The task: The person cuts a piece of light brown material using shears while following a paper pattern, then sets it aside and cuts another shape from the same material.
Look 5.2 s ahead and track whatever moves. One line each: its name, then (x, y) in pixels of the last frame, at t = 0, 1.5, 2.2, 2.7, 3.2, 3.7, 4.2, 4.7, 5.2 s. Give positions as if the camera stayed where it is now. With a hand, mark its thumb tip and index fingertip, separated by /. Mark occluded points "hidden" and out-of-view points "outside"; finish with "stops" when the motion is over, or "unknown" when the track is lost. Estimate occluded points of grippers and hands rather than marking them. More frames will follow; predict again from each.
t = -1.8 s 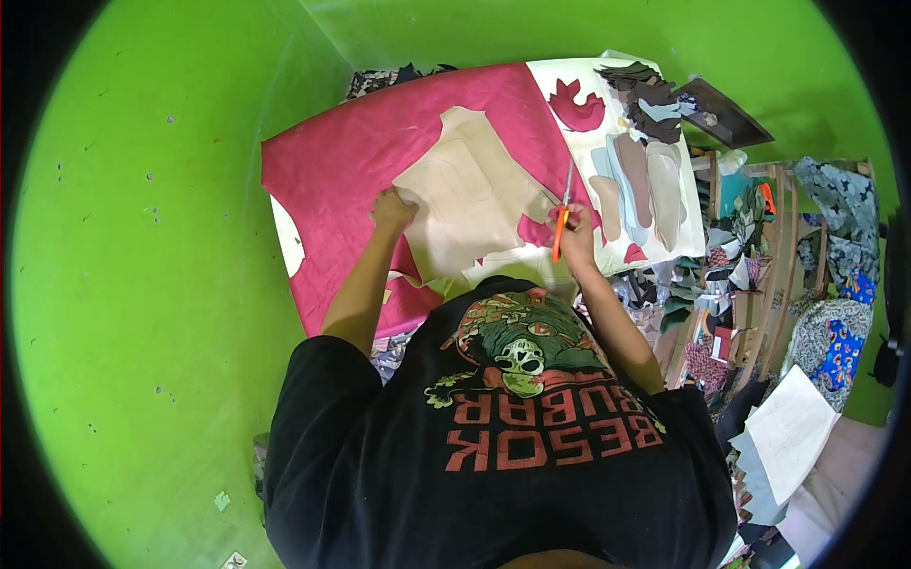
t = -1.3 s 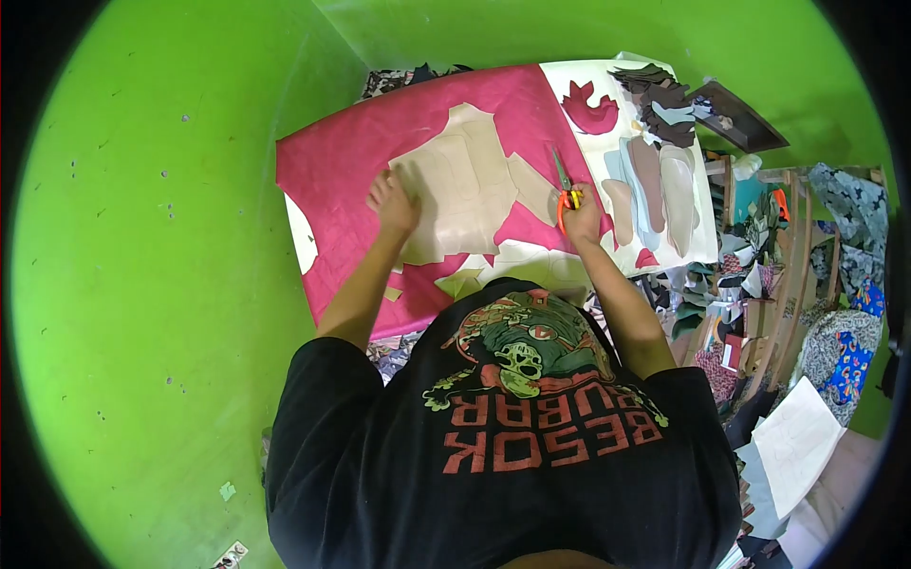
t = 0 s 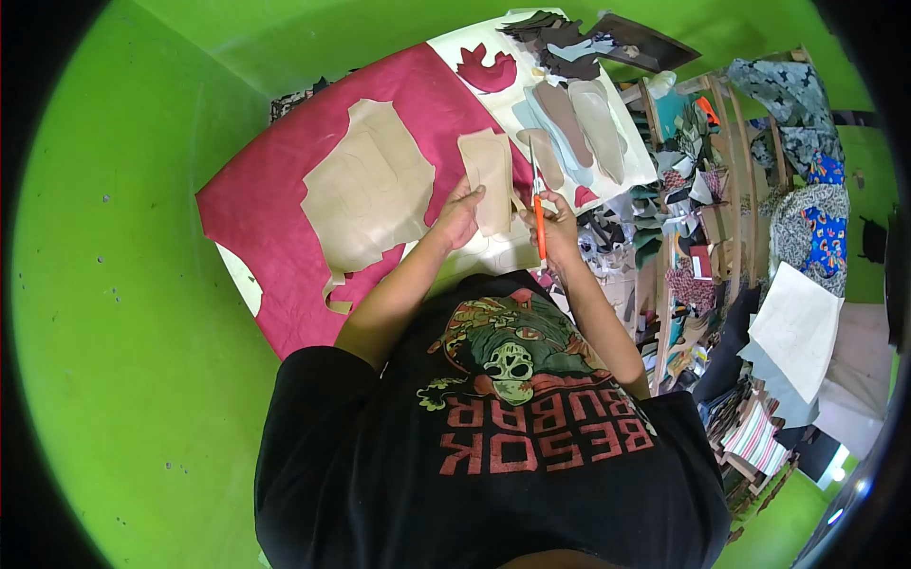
orange and yellow handled shears: (538, 203) (494, 206) (464, 178) (494, 197) (487, 198) (484, 198) (481, 197) stops
small light brown piece with traced pattern: (487, 181) (376, 90) (272, 130) (286, 165) (300, 174) (279, 190) (279, 177) (272, 201) (289, 204)
left hand: (486, 187)/(492, 169) (404, 121)/(361, 107) (404, 138)/(376, 116) (401, 146)/(381, 128) (426, 143)/(375, 127) (433, 151)/(379, 132) (448, 160)/(391, 125) (441, 164)/(386, 134) (450, 168)/(390, 132)
right hand: (519, 213)/(536, 198) (489, 234)/(493, 208) (456, 206)/(461, 176) (486, 225)/(490, 200) (476, 225)/(483, 193) (476, 223)/(477, 193) (481, 230)/(475, 191) (489, 245)/(467, 199) (488, 248)/(469, 190)

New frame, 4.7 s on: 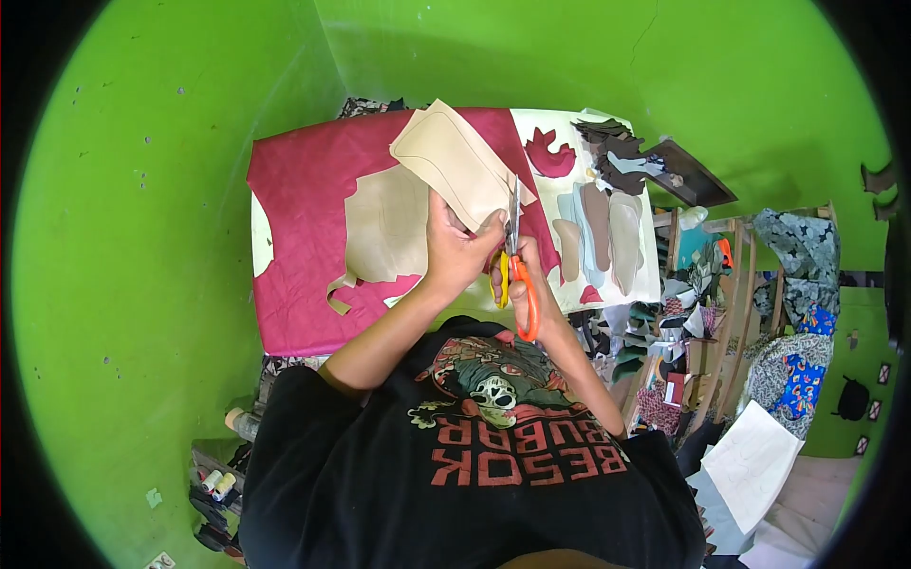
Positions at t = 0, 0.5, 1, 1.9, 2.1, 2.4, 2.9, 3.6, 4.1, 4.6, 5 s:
small light brown piece with traced pattern: (455, 162) (462, 163) (455, 164) (469, 168) (472, 168) (473, 167) (478, 170) (482, 172) (482, 173) (486, 177) (490, 177)
left hand: (501, 214)/(469, 171) (506, 220)/(473, 171) (499, 221)/(468, 170) (506, 223)/(481, 175) (505, 222)/(485, 178) (506, 219)/(484, 180) (511, 222)/(489, 179) (507, 227)/(492, 180) (504, 216)/(494, 183) stops

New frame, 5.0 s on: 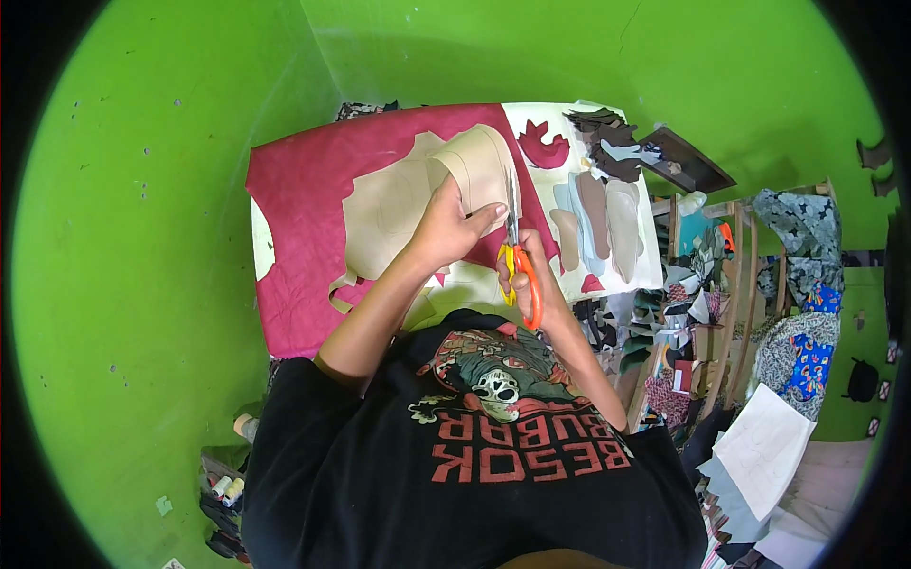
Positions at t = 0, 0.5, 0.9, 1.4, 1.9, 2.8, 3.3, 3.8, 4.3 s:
left hand: (502, 207)/(489, 170) (496, 212)/(484, 171) (495, 212)/(481, 167) (495, 213)/(486, 170) (497, 203)/(474, 156) (499, 200)/(477, 149) (497, 198)/(474, 146) (498, 199)/(477, 145) (502, 205)/(481, 150)
right hand: (512, 276)/(509, 247) (503, 277)/(508, 249) (501, 276)/(508, 252) (502, 278)/(509, 254) (492, 274)/(513, 250) stops

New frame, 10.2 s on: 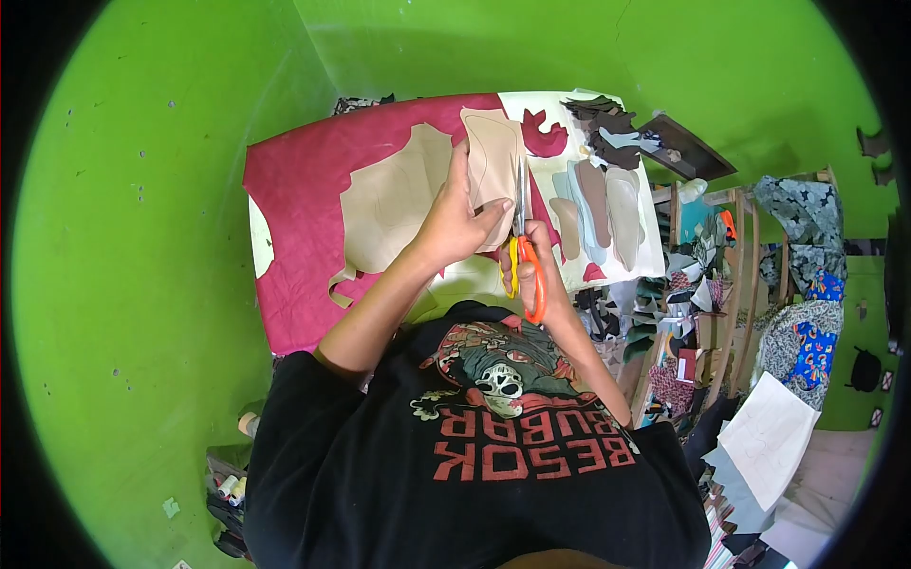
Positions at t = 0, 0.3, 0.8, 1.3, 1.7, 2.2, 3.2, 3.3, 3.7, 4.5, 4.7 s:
orange and yellow handled shears: (521, 235) (522, 235) (524, 233) (520, 234) (519, 234) (518, 232) (524, 232) (524, 232) (521, 234) (541, 244) (548, 243)
small light brown piece with traced pattern: (494, 171) (495, 172) (494, 170) (493, 169) (493, 167) (492, 163) (495, 167) (495, 168) (493, 174) (517, 188) (525, 187)
left hand: (505, 199)/(481, 143) (508, 200)/(481, 141) (509, 196)/(490, 148) (507, 190)/(487, 148) (508, 190)/(485, 145) (509, 189)/(485, 146) (513, 194)/(492, 153) (512, 195)/(492, 152) (508, 194)/(492, 151) (535, 206)/(522, 170) (542, 205)/(529, 169)
right hand: (515, 257)/(514, 238) (516, 260)/(515, 242) (509, 261)/(519, 237) (514, 265)/(515, 236) (511, 271)/(514, 233) (518, 260)/(510, 234) (526, 262)/(514, 231) (525, 261)/(515, 231) (523, 269)/(515, 234) (552, 275)/(528, 242) (562, 272)/(533, 242)

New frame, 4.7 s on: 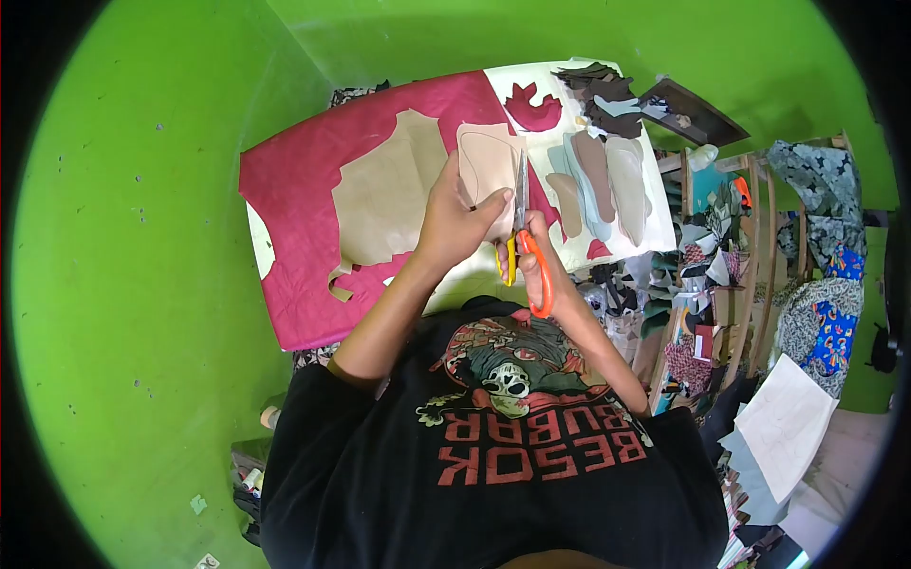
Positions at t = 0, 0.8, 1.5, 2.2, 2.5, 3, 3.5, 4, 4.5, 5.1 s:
orange and yellow handled shears: (520, 230) (539, 211) (530, 220) (495, 238) (490, 247) (481, 239) (504, 233) (501, 239) stops
small light brown piece with traced pattern: (490, 172) (511, 159) (488, 168) (455, 179) (459, 182) (445, 179) (470, 170) (464, 179) stops
left hand: (509, 190)/(494, 152) (531, 174)/(509, 138) (511, 182)/(498, 162) (478, 196)/(463, 168) (480, 205)/(469, 175) (469, 198)/(450, 159) (494, 193)/(481, 154) (485, 196)/(479, 168) (485, 195)/(470, 163) (486, 200)/(466, 152)
right hand: (529, 263)/(510, 228) (543, 237)/(523, 208) (531, 249)/(522, 218) (499, 270)/(489, 239) (498, 283)/(485, 250) (494, 277)/(476, 239) (512, 271)/(499, 231) (502, 278)/(496, 236) stops

